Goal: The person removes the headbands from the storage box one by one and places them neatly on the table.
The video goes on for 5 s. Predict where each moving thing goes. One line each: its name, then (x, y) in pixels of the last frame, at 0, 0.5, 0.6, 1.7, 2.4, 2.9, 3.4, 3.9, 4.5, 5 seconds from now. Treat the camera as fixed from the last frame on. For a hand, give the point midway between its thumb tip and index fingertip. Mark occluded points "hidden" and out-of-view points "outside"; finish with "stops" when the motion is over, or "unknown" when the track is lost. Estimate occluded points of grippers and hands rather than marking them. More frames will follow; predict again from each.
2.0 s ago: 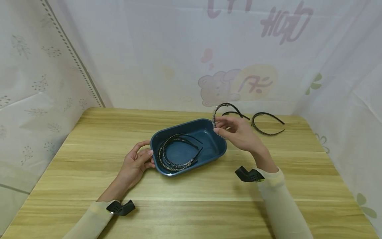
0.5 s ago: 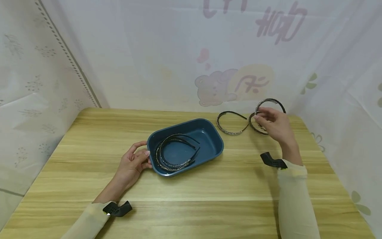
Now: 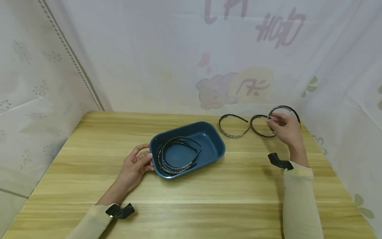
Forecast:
black headband with rhinestones: (284, 121) (294, 127) (296, 129) (302, 140) stops
right hand: (266, 116) (275, 121) (277, 122) (285, 133) (283, 131) (278, 125) (270, 118) (260, 113) (252, 111) unknown

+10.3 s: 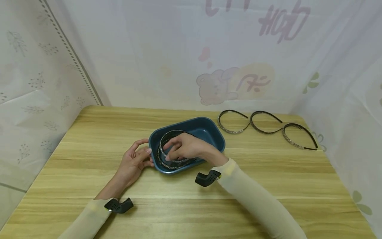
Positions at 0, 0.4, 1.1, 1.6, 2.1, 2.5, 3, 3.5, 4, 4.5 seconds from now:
toothed black headband with silver rhinestones: (178, 146) (181, 144) (188, 140) (203, 133) (214, 128) (224, 123) (228, 123) (239, 127) (241, 134) (244, 141)
right hand: (160, 155) (164, 153) (171, 151) (185, 141) (196, 133) (206, 127) (211, 125) (221, 124) (224, 131) (227, 141)

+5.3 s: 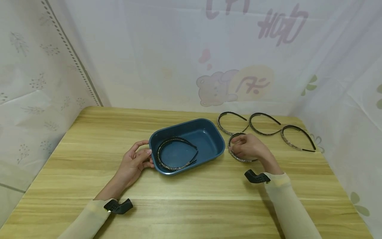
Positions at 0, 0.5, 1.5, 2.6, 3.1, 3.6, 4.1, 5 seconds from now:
right hand: (228, 146) (226, 136) (188, 142) (161, 157) (160, 166) (162, 165) (161, 163) (165, 159)

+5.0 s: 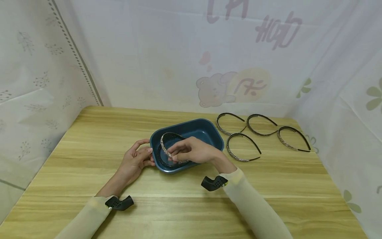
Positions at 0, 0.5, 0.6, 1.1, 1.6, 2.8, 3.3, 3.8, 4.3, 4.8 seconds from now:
black headband with gold rhinestones: (178, 148) (185, 142) (188, 140) (198, 136) (211, 131) (246, 127) (260, 128) (268, 132) (272, 142) (275, 147)
right hand: (166, 156) (171, 153) (174, 152) (183, 148) (196, 141) (229, 132) (241, 132) (249, 134) (255, 143) (257, 147)

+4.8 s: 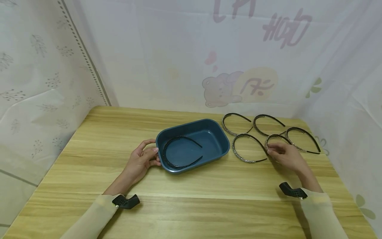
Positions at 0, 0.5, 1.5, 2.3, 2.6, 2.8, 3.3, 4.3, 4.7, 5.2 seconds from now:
right hand: (264, 148) (265, 152) (265, 154) (257, 143) (251, 141) (246, 140) (236, 137) (209, 135) (197, 136) (183, 138)

